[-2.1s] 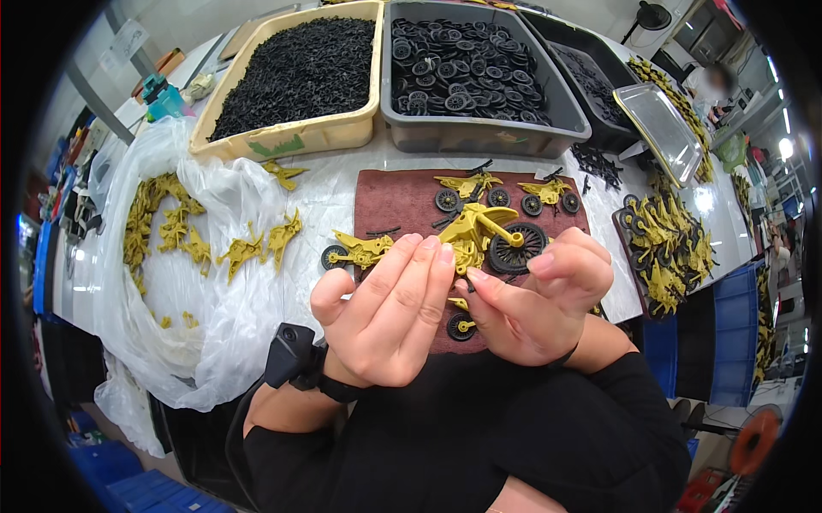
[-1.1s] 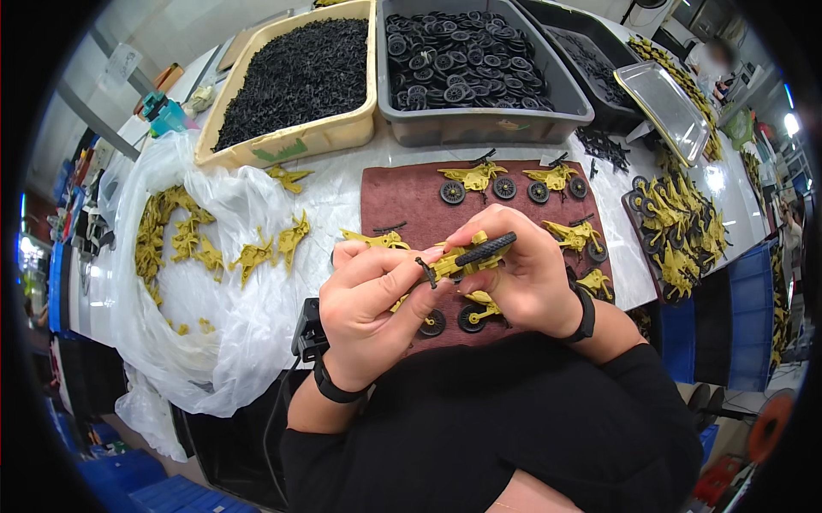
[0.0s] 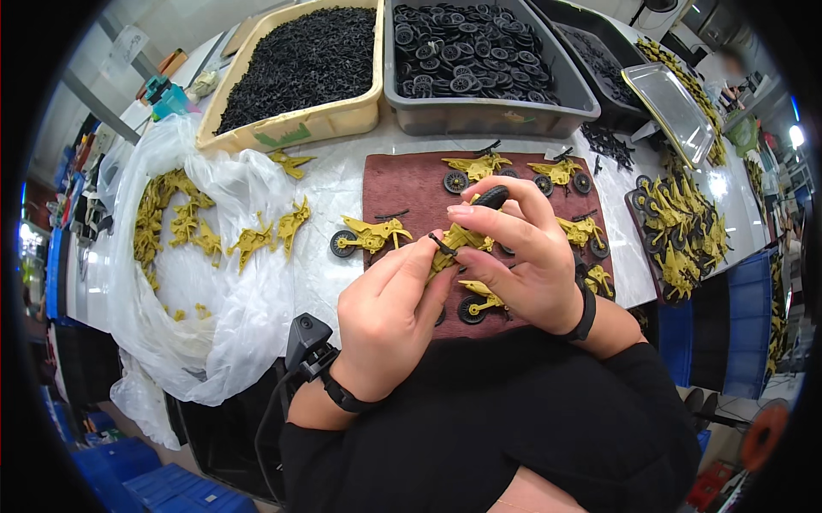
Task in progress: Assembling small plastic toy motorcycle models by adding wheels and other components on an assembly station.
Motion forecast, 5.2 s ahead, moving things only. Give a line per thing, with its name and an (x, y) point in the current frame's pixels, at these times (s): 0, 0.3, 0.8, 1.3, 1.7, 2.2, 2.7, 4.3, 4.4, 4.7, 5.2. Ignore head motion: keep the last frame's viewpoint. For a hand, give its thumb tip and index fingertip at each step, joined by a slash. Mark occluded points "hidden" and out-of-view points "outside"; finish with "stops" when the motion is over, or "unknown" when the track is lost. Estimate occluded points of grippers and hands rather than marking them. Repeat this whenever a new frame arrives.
yellow toy motorcycle with black wheels: (459, 241) (464, 238) (442, 204) (434, 237) (423, 241) (425, 242) (428, 245) (449, 254) (447, 256) (447, 259) (423, 265)
left hand: (444, 272)/(431, 239) (447, 273)/(439, 235) (426, 247)/(433, 210) (430, 251)/(446, 223) (439, 261)/(442, 240) (438, 258)/(442, 234) (442, 265)/(435, 243) (422, 259)/(412, 232) (427, 263)/(420, 238) (426, 265)/(425, 250) (362, 252)/(373, 222)
right hand: (458, 255)/(448, 215) (463, 257)/(458, 217) (467, 247)/(478, 229) (488, 262)/(480, 249) (472, 272)/(462, 249) (478, 282)/(468, 259) (472, 283)/(477, 258) (441, 270)/(437, 242) (440, 272)/(436, 241) (441, 272)/(443, 247) (448, 235)/(436, 248)

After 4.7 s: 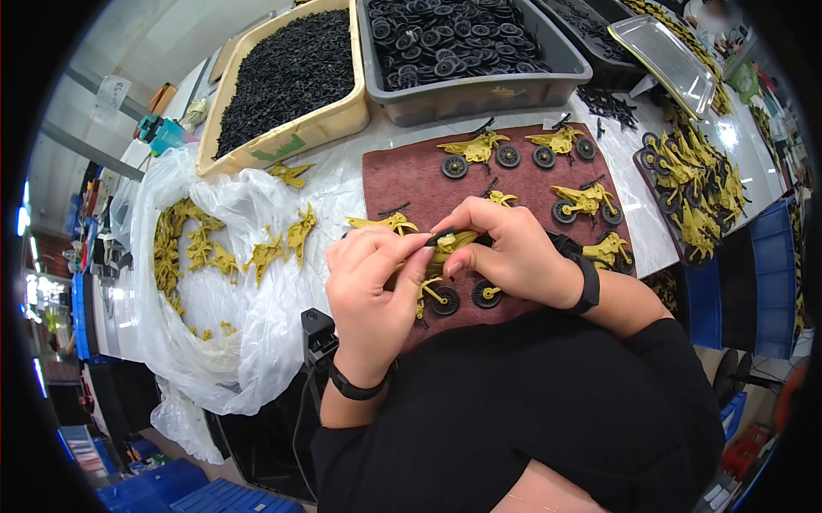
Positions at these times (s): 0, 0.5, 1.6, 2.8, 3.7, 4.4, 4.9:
yellow toy motorcycle with black wheels: (448, 246) (425, 256) (437, 282) (380, 264) (421, 273) (430, 252) (432, 274)
left hand: (427, 256)/(423, 241) (360, 252)/(369, 221) (421, 318)/(415, 264) (339, 276)/(335, 250) (373, 309)/(366, 265) (412, 289)/(384, 246) (419, 298)/(399, 273)
right hand: (444, 261)/(443, 235) (446, 222)/(438, 236) (452, 237)/(448, 267) (470, 242)/(437, 257) (450, 276)/(442, 242) (464, 265)/(444, 219) (467, 286)/(447, 239)

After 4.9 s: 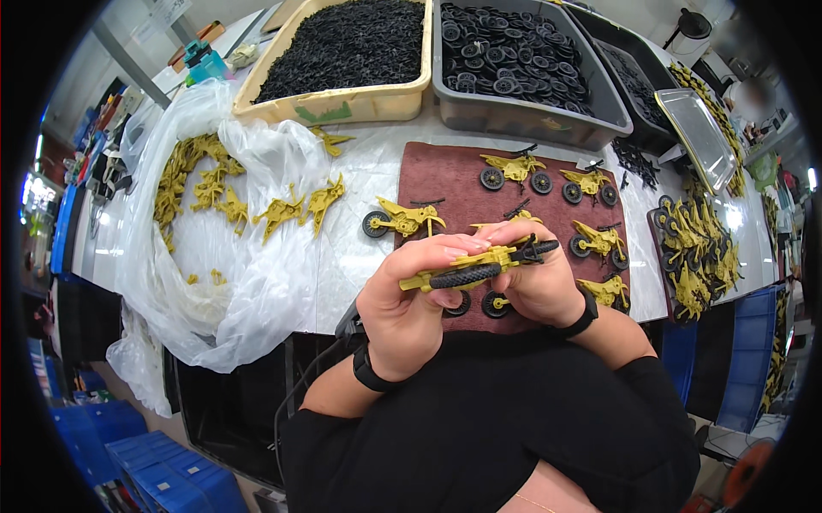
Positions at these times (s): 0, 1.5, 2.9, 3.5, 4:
yellow toy motorcycle with black wheels: (482, 264) (451, 211) (438, 159) stops
yellow toy motorcycle with black wheels: (515, 169) (515, 169) (515, 169) (530, 160) (520, 166)
yellow motorcycle body half shell: (281, 212) (281, 212) (317, 165) (533, 156) (523, 163)
left hand: (458, 286)/(450, 256) (434, 219)/(426, 206) (320, 173)/(315, 165) (512, 171)/(517, 140) (504, 182)/(504, 159)
right hand: (496, 287)/(490, 239) (477, 221)/(477, 192) (530, 171)/(522, 156) (534, 143)/(530, 142) (528, 169)/(532, 155)

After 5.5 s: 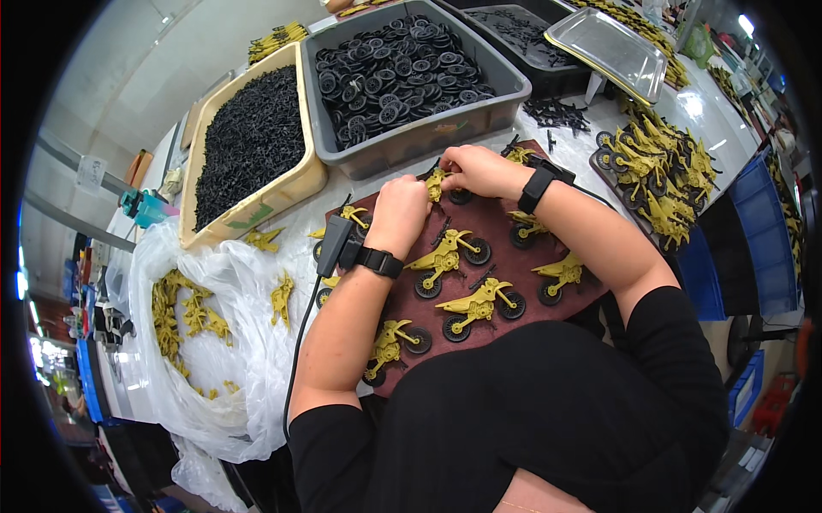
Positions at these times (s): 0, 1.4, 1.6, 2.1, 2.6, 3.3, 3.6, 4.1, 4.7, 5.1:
yellow toy motorcycle with black wheels: (437, 185) (437, 246) (431, 236) (449, 239) (451, 258) (456, 277) (441, 291) (422, 286) (421, 276) (428, 301)
yellow motorcycle body half shell: (434, 185) (428, 245) (422, 237) (441, 242) (443, 259) (450, 274) (429, 291) (410, 287) (410, 277) (420, 300)
left hand: (425, 204)/(419, 195) (430, 271)/(418, 241) (431, 271)/(419, 237) (445, 279)/(431, 244) (446, 282)/(435, 247) (444, 306)/(437, 266) (386, 289)/(400, 248) (418, 303)/(400, 271) (414, 330)/(353, 234) (418, 309)/(390, 257)
right hand: (442, 192)/(443, 166) (468, 250)/(448, 192) (466, 261)/(470, 228) (465, 262)/(474, 254) (461, 282)/(464, 203) (457, 286)/(454, 251) (476, 270)/(464, 280) (455, 295)/(442, 245) (448, 248)/(431, 255) (445, 257)/(434, 294)

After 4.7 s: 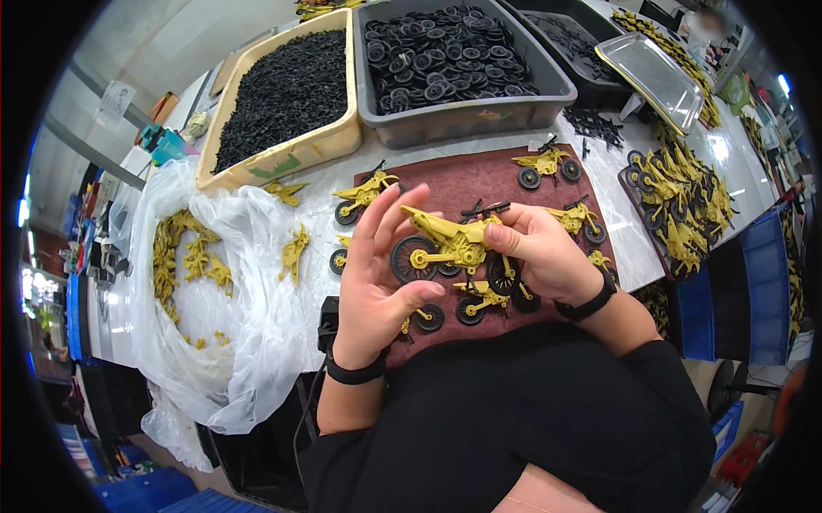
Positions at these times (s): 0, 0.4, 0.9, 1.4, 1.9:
yellow toy motorcycle with black wheels: (460, 244) (464, 269) (481, 293) (494, 301) (476, 272)
yellow motorcycle body half shell: (452, 240) (458, 265) (473, 284) (487, 291) (469, 260)
left hand: (448, 294)/(398, 188) (445, 279)/(432, 219) (478, 310)/(479, 271) (489, 307)/(496, 289) (469, 289)/(467, 239)
right hand: (489, 222)/(466, 228) (483, 231)/(463, 268) (503, 253)/(476, 296) (510, 262)/(472, 292) (500, 240)/(475, 273)

